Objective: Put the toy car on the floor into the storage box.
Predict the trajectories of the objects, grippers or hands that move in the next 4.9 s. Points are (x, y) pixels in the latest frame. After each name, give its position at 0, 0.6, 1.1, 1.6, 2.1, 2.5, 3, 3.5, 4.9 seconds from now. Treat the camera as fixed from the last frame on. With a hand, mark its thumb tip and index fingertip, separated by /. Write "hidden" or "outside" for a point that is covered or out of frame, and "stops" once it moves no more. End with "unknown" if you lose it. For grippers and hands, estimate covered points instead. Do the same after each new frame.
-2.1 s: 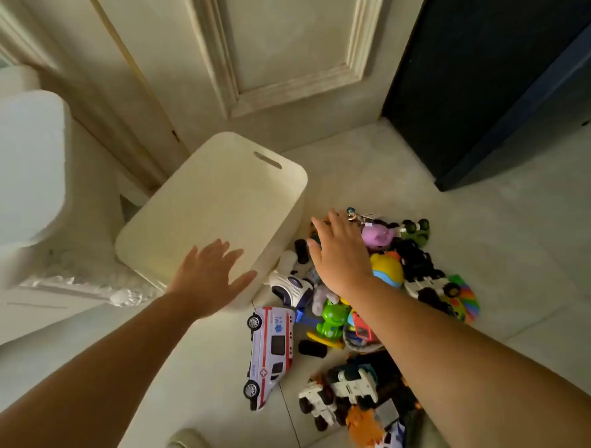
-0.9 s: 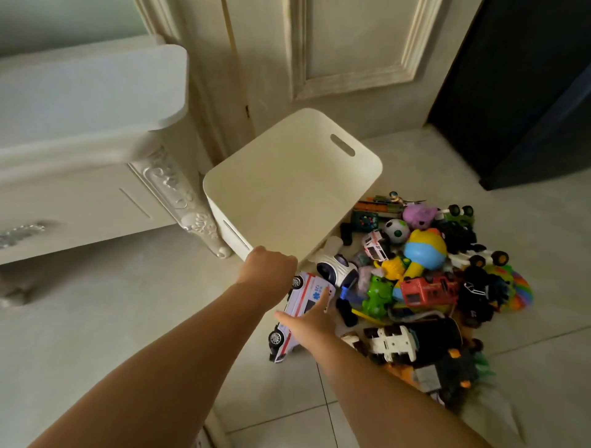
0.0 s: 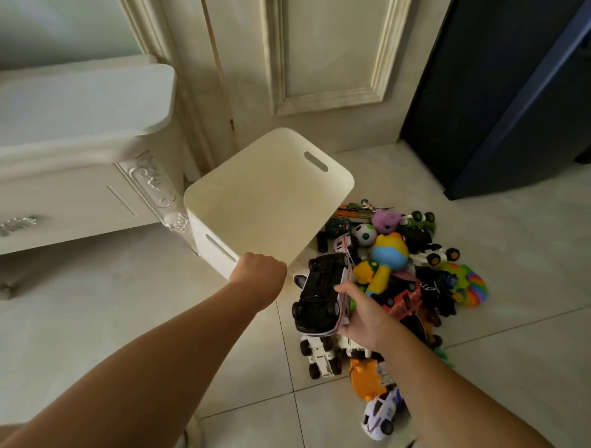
cream plastic storage box: (268, 203) (224, 275) (218, 315) stops
large white toy ambulance with colored buttons: (323, 294) (347, 245) (271, 251) (234, 298) (240, 280) (237, 279) (234, 275) stops
red toy bus: (403, 301) (403, 301) (403, 301) (403, 301) (403, 301) (403, 301) (403, 301) (387, 313) (241, 293)
blue toy truck with white underside: (356, 346) (356, 346) (356, 346) (356, 346) (356, 346) (356, 346) (356, 346) (356, 346) (338, 298)
left hand: (265, 274)/(271, 274) (286, 344)/(276, 346) (243, 311)/(246, 313) (177, 291)/(228, 275) (192, 296)/(215, 288) (218, 268)/(230, 268) (325, 250)/(332, 236) (312, 255)/(318, 245) (248, 276)/(255, 284)
right hand: (327, 292)/(321, 285) (359, 249)/(340, 245) (259, 262)/(281, 217) (219, 298)/(237, 274) (237, 282)/(227, 264) (255, 241)/(242, 221) (353, 284)/(342, 273) (384, 286)/(428, 291) (339, 296)/(345, 287)

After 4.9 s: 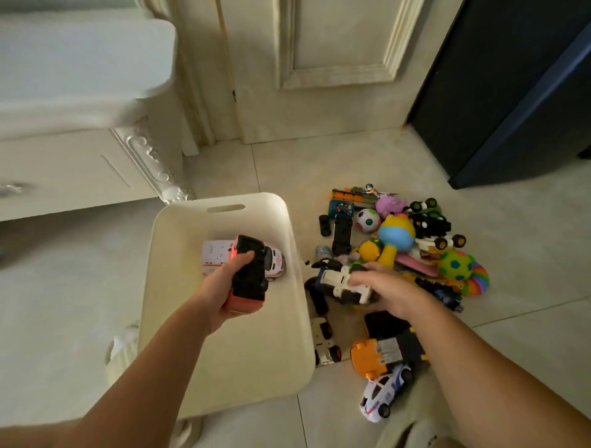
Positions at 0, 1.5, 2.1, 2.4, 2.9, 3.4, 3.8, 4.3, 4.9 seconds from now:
red toy bus: (246, 274) (243, 291) stops
blue toy truck with white underside: (345, 283) (270, 281) (265, 277) (267, 280) (270, 285) stops
black toy cargo truck with orange cab: (386, 353) (386, 353) (386, 353) (386, 353) (395, 353) (360, 314) (353, 287) (287, 270) (221, 337)
orange toy school bus: (386, 323) (386, 323) (386, 323) (386, 323) (386, 323) (386, 323) (386, 323) (379, 321) (314, 201)
left hand: (255, 258)/(260, 266) (253, 304)/(247, 299) (246, 293)/(241, 283) (274, 271)/(283, 255) (341, 286)/(358, 272) (391, 298)/(359, 255) (358, 264)/(348, 261) (285, 248)/(290, 252) (240, 347)/(240, 315)
right hand: (346, 281)/(351, 272) (267, 300)/(267, 296) (265, 289)/(262, 288) (342, 244)/(328, 237) (374, 366)/(361, 328) (375, 292)/(361, 279) (388, 288)/(384, 289) (384, 329)/(380, 304) (319, 202)/(297, 201)

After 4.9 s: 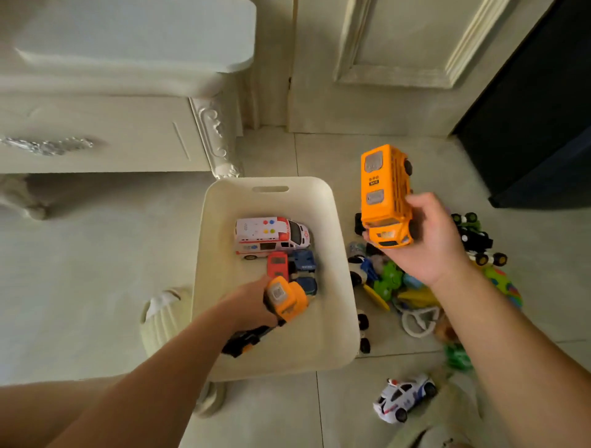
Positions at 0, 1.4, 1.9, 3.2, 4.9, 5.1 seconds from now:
black toy cargo truck with orange cab: (266, 314) (266, 344) stops
orange toy school bus: (386, 196) (240, 292) (240, 292) (240, 292) (240, 292) (238, 281)
white toy police car: (404, 398) (404, 398) (404, 398) (364, 233) (291, 310) (291, 312)
cream and red toy truck: (362, 333) (362, 333) (362, 333) (362, 333) (292, 268) (286, 287)
left hand: (279, 327)/(279, 297) (288, 269)/(295, 271) (424, 298)/(433, 294) (350, 224)/(348, 224) (275, 313)/(266, 316) (247, 295)/(246, 303)
right hand: (391, 198)/(363, 194) (310, 223)/(299, 217) (417, 355)/(401, 342) (379, 291)/(369, 271) (284, 271)/(301, 239) (277, 290)/(299, 271)

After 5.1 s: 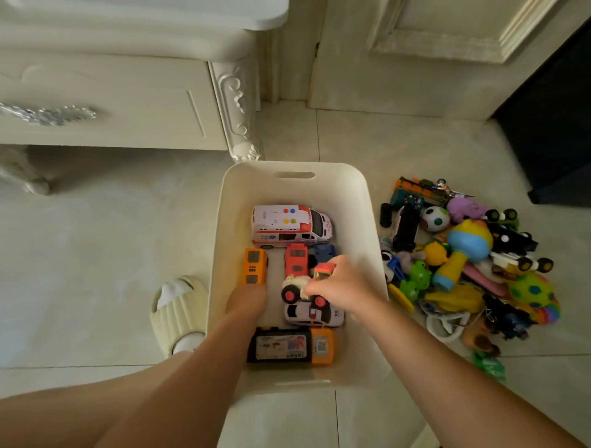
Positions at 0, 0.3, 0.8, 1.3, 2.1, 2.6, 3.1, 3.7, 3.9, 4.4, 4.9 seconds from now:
cream and red toy truck: (308, 285) (278, 292) (259, 310) stops
small white toy ambulance: (405, 227) (405, 227) (405, 227) (405, 227) (405, 227) (409, 220) (408, 216) (394, 190) (391, 193) (308, 219) (253, 254)
white and navy toy bubble gun: (391, 266) (391, 266) (391, 266) (391, 266) (391, 266) (391, 266) (391, 266) (391, 266) (378, 258) (429, 223) (434, 195)
left hand: (264, 290)/(262, 296) (245, 279)/(249, 277) (242, 265)/(258, 273) (256, 258)/(267, 266) (421, 253)/(418, 248) (404, 229)/(395, 218) (430, 202)/(420, 205) (416, 174)/(406, 173) (412, 174)/(403, 177) (334, 197)/(330, 206) (272, 234)/(265, 242)
right hand: (301, 291)/(324, 268) (269, 291)/(302, 284) (269, 314)/(267, 293) (273, 304)/(269, 280) (440, 266)/(429, 252) (401, 231)/(399, 229) (446, 208)/(428, 215) (380, 269)/(378, 238) (373, 279)/(374, 248) (424, 230)/(423, 224) (446, 196)/(422, 187)

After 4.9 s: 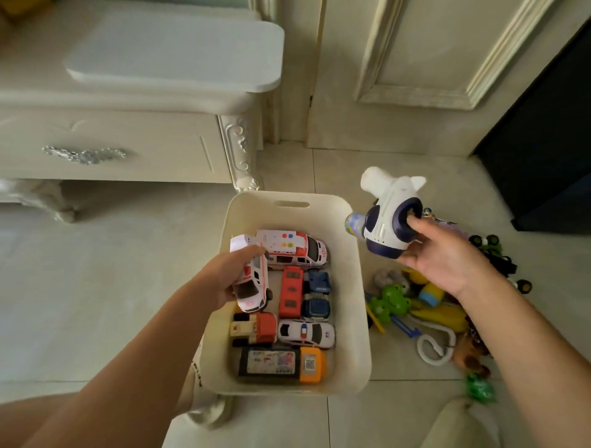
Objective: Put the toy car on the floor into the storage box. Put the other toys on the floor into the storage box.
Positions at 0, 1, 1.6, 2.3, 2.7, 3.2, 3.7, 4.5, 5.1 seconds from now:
small white toy ambulance: (249, 272) (276, 283) (270, 285) (278, 288) stops
white and navy toy bubble gun: (391, 214) (320, 257) (303, 263) (252, 254) (271, 251) stops
yellow and blue duck toy microphone: (430, 291) (430, 291) (430, 291) (430, 291) (430, 291) (430, 291) (447, 269) (423, 263) (417, 241)
black toy motorcycle: (492, 337) (492, 337) (492, 337) (492, 337) (492, 337) (492, 337) (492, 337) (494, 334) (489, 284)
left hand: (265, 252)/(260, 260) (273, 284)/(266, 274) (254, 263)/(254, 256) (239, 242)/(238, 224) (276, 237)/(275, 217) (409, 256)/(424, 245) (405, 273)/(410, 266) (434, 285)/(434, 287) (425, 262)/(423, 265)
right hand: (403, 216)/(390, 210) (325, 256)/(335, 250) (303, 259)/(312, 256) (252, 245)/(261, 246) (280, 245)/(277, 245) (447, 277)/(445, 268) (427, 285)/(435, 281) (483, 324)/(505, 315) (519, 266)/(514, 266)

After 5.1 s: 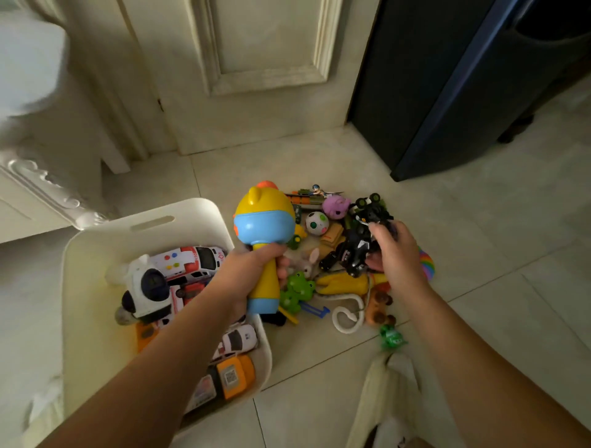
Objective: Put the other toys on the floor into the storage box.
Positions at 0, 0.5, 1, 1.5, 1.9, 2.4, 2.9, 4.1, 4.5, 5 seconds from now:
yellow and blue duck toy microphone: (264, 235) (93, 279) (91, 294) (128, 308) (155, 321) (148, 365) (131, 346) stops
black toy motorcycle: (358, 248) (206, 289) (233, 343) (240, 358) stops
white and yellow toy truck: (383, 239) (383, 239) (383, 239) (383, 239) (383, 239) (383, 239) (383, 239) (325, 232) (307, 232) (272, 220)
black and green toy truck: (374, 214) (374, 214) (374, 214) (374, 214) (374, 214) (374, 214) (374, 214) (374, 214) (363, 219) (349, 207)
left hand: (285, 251)/(282, 255) (113, 299)/(110, 301) (104, 310)/(102, 311) (140, 324)/(137, 326) (143, 361)/(151, 338) (104, 336)/(116, 305) (203, 252)/(214, 232) (342, 252)/(321, 227) (318, 233)/(308, 232) (287, 221)/(280, 218)
right hand: (371, 224)/(372, 224) (181, 278)/(214, 271) (201, 347)/(219, 329) (212, 324)/(216, 320) (127, 349)/(144, 323) (147, 392)/(162, 363) (233, 264)/(223, 253) (332, 221)/(326, 224) (365, 230)/(373, 209) (371, 203)/(362, 211)

